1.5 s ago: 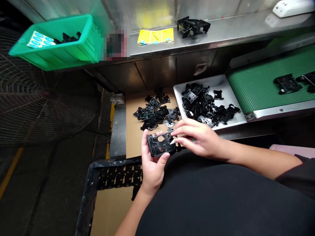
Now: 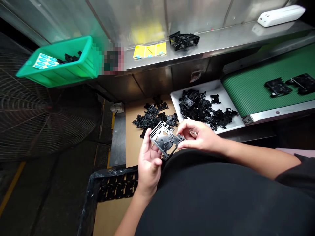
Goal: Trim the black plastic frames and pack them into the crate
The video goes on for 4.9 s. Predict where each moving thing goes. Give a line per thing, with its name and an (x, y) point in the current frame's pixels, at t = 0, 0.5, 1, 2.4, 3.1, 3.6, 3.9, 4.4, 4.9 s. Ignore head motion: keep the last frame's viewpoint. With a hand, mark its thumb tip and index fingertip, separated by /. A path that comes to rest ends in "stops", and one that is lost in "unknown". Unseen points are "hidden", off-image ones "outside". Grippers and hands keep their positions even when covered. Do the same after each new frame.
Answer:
black plastic frame: (166, 140) (169, 151) (162, 140) (156, 152) (150, 165) (142, 169) (128, 175) (123, 207) (131, 203)
small metal trimming knife: (192, 134) (188, 135) (191, 137) (192, 145) (188, 157) (180, 160) (155, 176) (144, 186) (147, 161)
left hand: (162, 159)/(149, 129) (178, 172)/(154, 132) (167, 150)/(152, 130) (174, 168)/(146, 158) (172, 183)/(125, 160) (162, 188)/(118, 160) (130, 189)/(120, 164) (126, 204)/(119, 205) (132, 201)/(127, 202)
right hand: (176, 150)/(179, 138) (176, 145)/(169, 132) (175, 147)/(173, 140) (177, 157)/(171, 148) (173, 175)/(165, 165) (165, 180)/(158, 170) (144, 188)/(137, 181) (141, 195)/(139, 193) (145, 163)/(143, 160)

